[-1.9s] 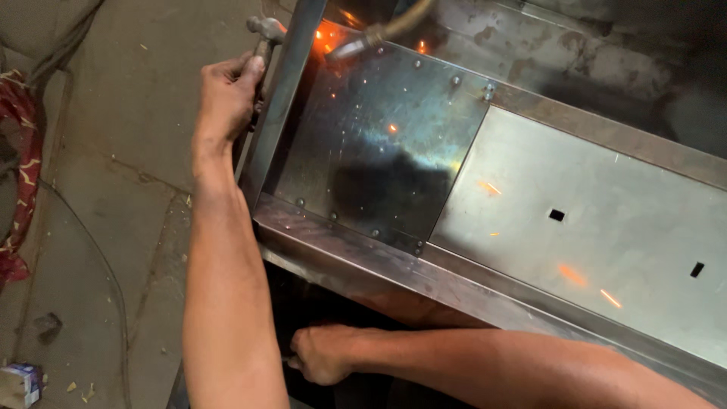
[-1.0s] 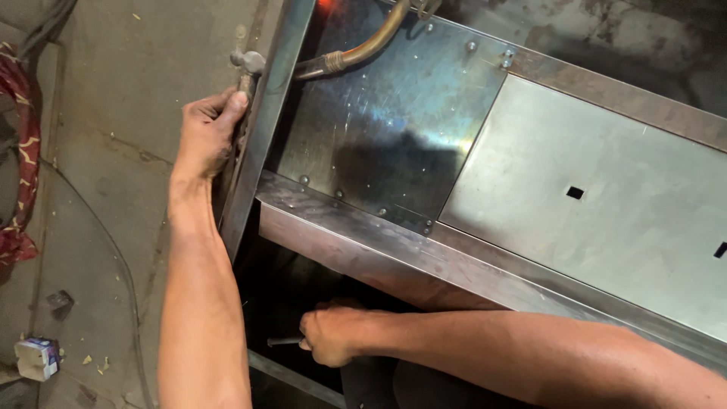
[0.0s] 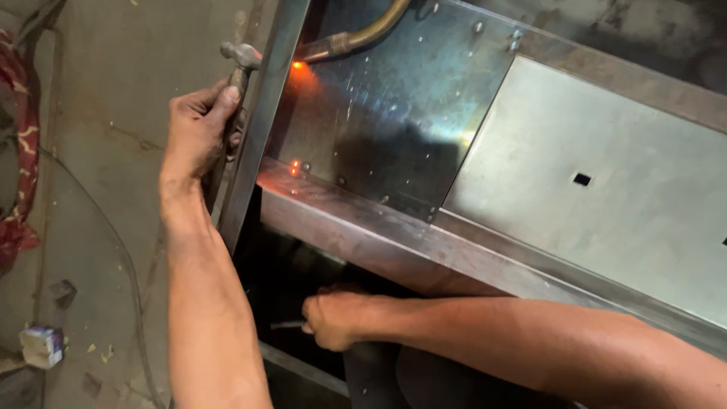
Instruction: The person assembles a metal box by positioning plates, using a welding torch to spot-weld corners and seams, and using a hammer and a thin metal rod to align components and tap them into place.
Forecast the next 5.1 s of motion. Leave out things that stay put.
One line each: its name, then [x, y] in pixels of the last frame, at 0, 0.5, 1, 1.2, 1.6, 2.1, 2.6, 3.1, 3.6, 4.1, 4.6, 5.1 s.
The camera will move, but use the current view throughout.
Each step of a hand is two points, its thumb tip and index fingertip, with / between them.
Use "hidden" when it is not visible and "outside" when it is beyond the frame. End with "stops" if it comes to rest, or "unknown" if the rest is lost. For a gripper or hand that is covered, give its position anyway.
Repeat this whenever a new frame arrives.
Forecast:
hammer with wooden handle: [231, 111] [215, 173] [212, 177] [213, 178] [216, 180] [126, 165] [355, 182] [324, 183] [309, 160] [371, 110] [374, 129] [374, 129]
thin pointed metal rod: [295, 325] [302, 318] [301, 322] [301, 322] [303, 321] [300, 324] [544, 357] outside outside outside outside outside
left hand: [236, 89]/[248, 85] [222, 153]/[231, 142] [224, 152]/[232, 139] [224, 155]/[233, 142] [227, 157]/[236, 144] [156, 160]/[135, 150] [454, 184]/[466, 140] [460, 202]/[438, 181] [466, 186]/[454, 157] outside outside outside
right hand: [308, 329]/[316, 325] [314, 327]/[322, 321] [313, 332]/[321, 328] [314, 330]/[322, 327] [319, 327]/[322, 322] [319, 345]/[328, 339] [372, 386]/[377, 387] outside outside outside outside outside

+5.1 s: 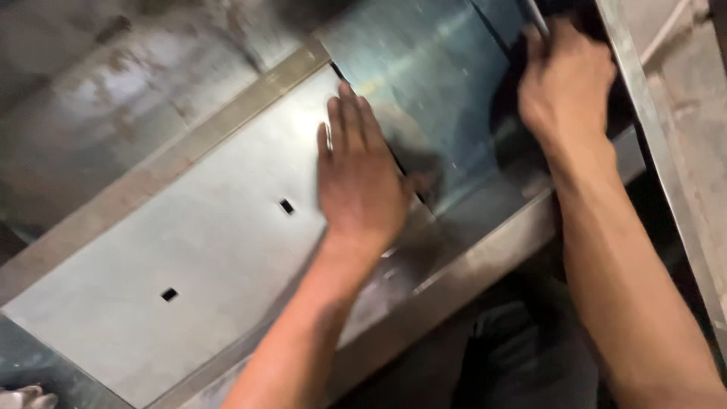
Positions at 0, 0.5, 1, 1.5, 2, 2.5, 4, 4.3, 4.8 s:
hammer with wooden handle: [25, 400] [25, 400] [25, 400] [25, 400] [25, 400] [67, 365] [499, 91] [502, 97] [497, 333]
thin pointed metal rod: [541, 25] [533, 15] [478, 74] [344, 241] [221, 214] [154, 240] [60, 261] [61, 263] [85, 269]
blue-grey square steel plate with folded edge: [443, 97] [439, 69] [432, 108] [416, 140] [333, 195] [187, 124] [31, 127] [28, 129] [68, 132]
left hand: [420, 175]/[355, 94] [424, 143]/[338, 65] [409, 122]/[330, 80] [375, 131]/[364, 120] [203, 178]/[236, 182] [74, 198]/[125, 190] outside outside outside
right hand: [539, 34]/[544, 39] [533, 30]/[531, 39] [471, 86]/[484, 74] [364, 239]/[383, 229] outside outside [504, 86]/[506, 88] [501, 73]/[496, 76] [470, 406]/[483, 360]

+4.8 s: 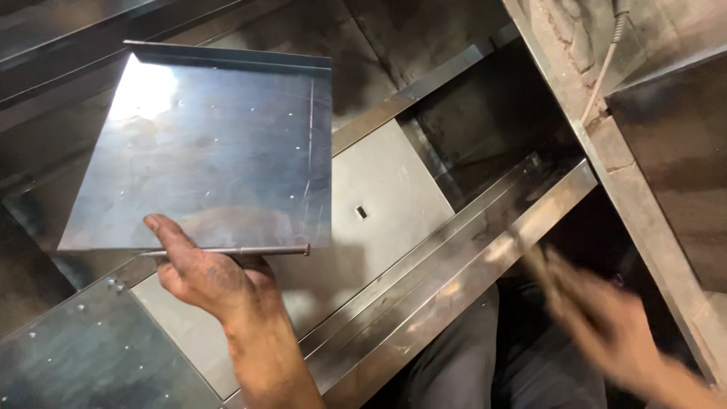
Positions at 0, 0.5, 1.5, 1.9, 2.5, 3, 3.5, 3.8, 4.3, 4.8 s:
thin pointed metal rod: [227, 251] [370, 201] [369, 155] [339, 241] [359, 216] stops
blue-grey square steel plate with folded edge: [210, 153] [398, 131] [463, 93] [460, 105] [449, 106] [452, 108] [453, 113] [450, 114] stops
left hand: [145, 217]/[180, 208] [338, 139]/[329, 122] [368, 161]/[358, 161] [383, 173]/[354, 154] [453, 165]/[399, 116] [451, 166]/[400, 119] [450, 171]/[402, 117] stops
right hand: [551, 295]/[547, 254] [564, 332]/[566, 307] [475, 125]/[491, 92] [483, 97]/[513, 63] [474, 93]/[506, 59] [480, 95]/[511, 73] [484, 97]/[516, 74] [490, 102]/[510, 83] [484, 103]/[503, 84] [466, 109]/[511, 89]

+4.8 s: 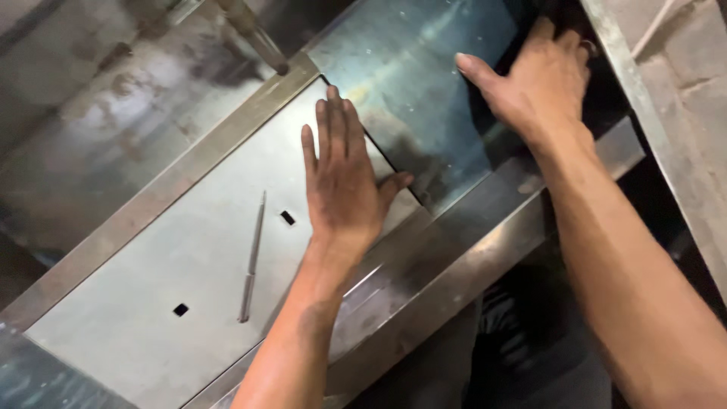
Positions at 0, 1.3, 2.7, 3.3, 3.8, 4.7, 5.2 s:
left hand: [410, 180]/[339, 100] [413, 194]/[343, 103] [407, 192]/[342, 105] [404, 193]/[338, 101] [410, 187]/[333, 130] [406, 190]/[352, 174] [400, 188]/[348, 171]
right hand: [461, 64]/[545, 25] [465, 69]/[549, 22] [451, 79]/[530, 41] [445, 73]/[523, 40] [445, 73]/[536, 23] [442, 70]/[505, 28] [437, 71]/[507, 35]

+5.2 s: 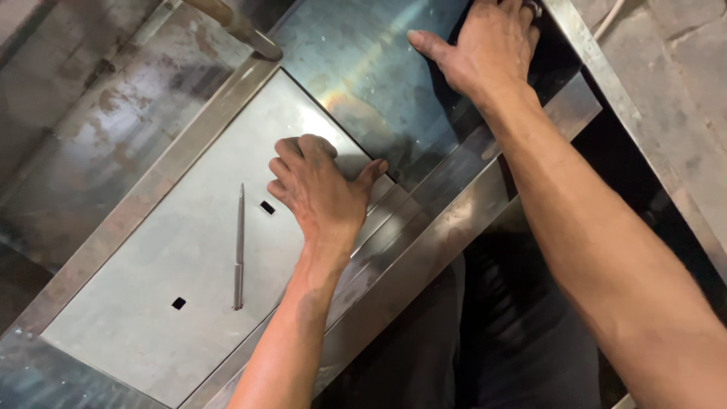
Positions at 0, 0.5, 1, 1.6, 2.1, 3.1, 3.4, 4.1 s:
thin pointed metal rod: [240, 247] [240, 247] [258, 228] [387, 205] [394, 200] [393, 201] [374, 226] [375, 212]
left hand: [383, 168]/[329, 158] [368, 174]/[321, 160] [268, 227]/[249, 225] [382, 206]/[371, 203] [384, 202]/[373, 198] [387, 204]/[376, 204] [364, 217]/[357, 220] [366, 211]/[366, 209]
right hand: [415, 46]/outside [432, 163]/[428, 30] [451, 143]/[454, 2] [450, 145]/[463, 1] [456, 45]/[479, 21] outside/[553, 37] outside/[589, 36] outside/[603, 34]

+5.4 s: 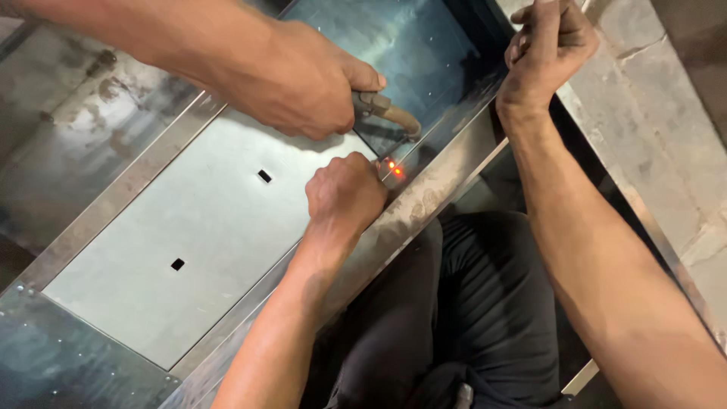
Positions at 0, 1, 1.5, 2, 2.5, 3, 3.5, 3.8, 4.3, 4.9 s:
thin pointed metal rod: [384, 176] [386, 159] [397, 137] [406, 139] [411, 143] [428, 117] [431, 113] [434, 114] [446, 92] [454, 77]
left hand: [373, 170]/[364, 181] [380, 165]/[368, 175] [390, 148]/[386, 136] [397, 152]/[395, 130] [404, 157]/[401, 140] [416, 138]/[412, 123] [427, 122]/[420, 115] [427, 127]/[419, 111] [438, 105]/[433, 78] [442, 95]/[438, 75]
right hand: outside/[528, 27] [615, 32]/[606, 45] [598, 44]/[585, 53] [592, 44]/[580, 58] [599, 52]/[590, 61] [591, 48]/[582, 59] [593, 46]/[582, 57] stops

